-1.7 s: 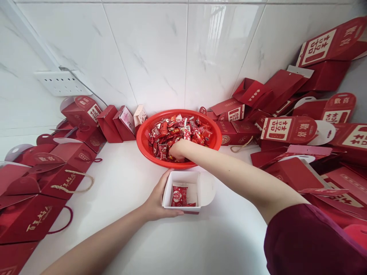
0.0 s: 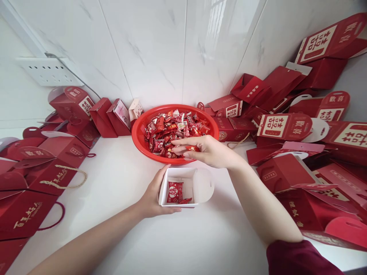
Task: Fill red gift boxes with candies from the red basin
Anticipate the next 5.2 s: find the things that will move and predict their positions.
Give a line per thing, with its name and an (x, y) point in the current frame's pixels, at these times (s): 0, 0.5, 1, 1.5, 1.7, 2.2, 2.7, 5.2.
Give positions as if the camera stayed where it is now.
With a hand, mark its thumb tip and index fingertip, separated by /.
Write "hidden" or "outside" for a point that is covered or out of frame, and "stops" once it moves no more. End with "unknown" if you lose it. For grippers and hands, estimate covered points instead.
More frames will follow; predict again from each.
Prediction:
small red gift box with rounded flaps: (179, 188) (180, 192) (181, 191) (187, 195) (189, 196) (196, 200) (187, 200) (185, 197)
small orange-red wrapped candy: (192, 149) (197, 169) (193, 185) (204, 211) (204, 211) (204, 211) hidden hidden
left hand: (179, 212)/(171, 165) (179, 217)/(171, 167) (180, 217)/(174, 167) (179, 221)/(169, 164) (179, 219)/(161, 163) (186, 241)/(158, 175) (184, 228)/(159, 177) unknown
right hand: (186, 154)/(171, 143) (182, 159)/(172, 165) (182, 173)/(176, 175) (203, 165)/(197, 165) (224, 173)/(216, 163) (216, 229)/(198, 182) (200, 200)/(195, 171) (190, 220)/(187, 184)

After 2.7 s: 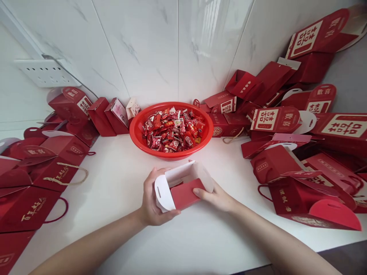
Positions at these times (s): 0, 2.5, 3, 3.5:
small red gift box with rounded flaps: (182, 189) (180, 187) (179, 187) (171, 184)
right hand: (194, 189)/(191, 163) (185, 207)/(182, 176) (185, 206)/(182, 177) (189, 201)/(181, 192)

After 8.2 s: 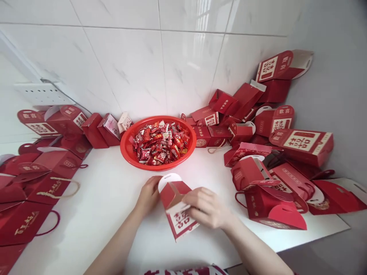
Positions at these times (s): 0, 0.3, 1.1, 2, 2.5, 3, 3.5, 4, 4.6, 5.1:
small red gift box with rounded flaps: (179, 208) (169, 196) (160, 201) (164, 203) (177, 208) (176, 203) (173, 193) (174, 197) (175, 201) (181, 200)
right hand: (194, 211)/(191, 218) (184, 219)/(177, 217) (177, 230)/(165, 216) (187, 191)/(200, 207) (186, 197)/(193, 205) (189, 195)/(196, 201) (184, 187)/(191, 193) (182, 221)/(182, 197) (183, 198)/(176, 185) (190, 172)/(180, 184)

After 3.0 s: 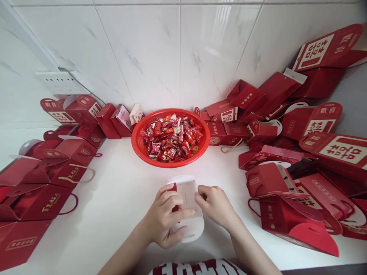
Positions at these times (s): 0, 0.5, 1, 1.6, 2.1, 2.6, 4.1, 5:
small red gift box with rounded flaps: (185, 203) (182, 192) (183, 196) (184, 201) (189, 199) (185, 196) (173, 185) (171, 187)
flat red snack packet with black lettering: hidden hidden hidden hidden hidden hidden (183, 152) (186, 173)
left hand: (182, 221)/(192, 213) (172, 194)/(165, 194) (177, 207)/(171, 196) (181, 225)/(170, 205) (191, 222)/(175, 174) unknown
right hand: (199, 195)/(205, 203) (194, 186)/(201, 193) (191, 222)/(191, 197) (193, 199)/(186, 186) (201, 171)/(189, 182) (197, 170)/(192, 184) (178, 153)/(175, 146) (176, 176)/(175, 180)

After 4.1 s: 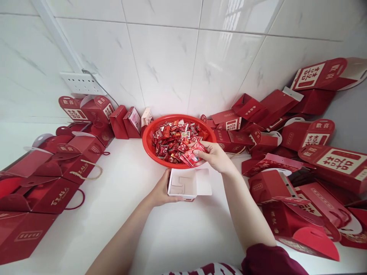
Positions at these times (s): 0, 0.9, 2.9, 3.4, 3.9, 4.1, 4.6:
flat red snack packet with black lettering: (194, 154) (200, 171) (185, 185) stops
right hand: (193, 152)/(188, 146) (197, 169)/(195, 174) unknown

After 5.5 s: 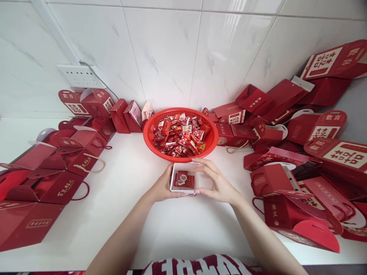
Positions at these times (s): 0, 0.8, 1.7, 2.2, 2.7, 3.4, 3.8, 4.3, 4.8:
small red gift box with rounded flaps: (183, 180) (188, 181) (189, 180) (189, 179) (189, 181) (187, 186) (190, 187) (190, 189) (186, 201)
small red and gold wrapped candy: hidden hidden hidden (171, 137) (187, 153) (180, 194) hidden hidden hidden
left hand: (186, 196)/(182, 165) (160, 159)/(161, 151) (167, 147)/(164, 144) (172, 136)/(171, 138) (185, 145)/(185, 147) (167, 197)/(164, 179) (185, 210)/(187, 194) (177, 194)/(176, 174) (172, 200)/(178, 182)
right hand: (194, 191)/(192, 173) (191, 198)/(194, 165) (192, 199)/(195, 165) (192, 198)/(195, 165) (192, 199)/(195, 165) (221, 184)/(217, 170) (198, 209)/(194, 194) (196, 193)/(195, 167) (197, 203)/(190, 194)

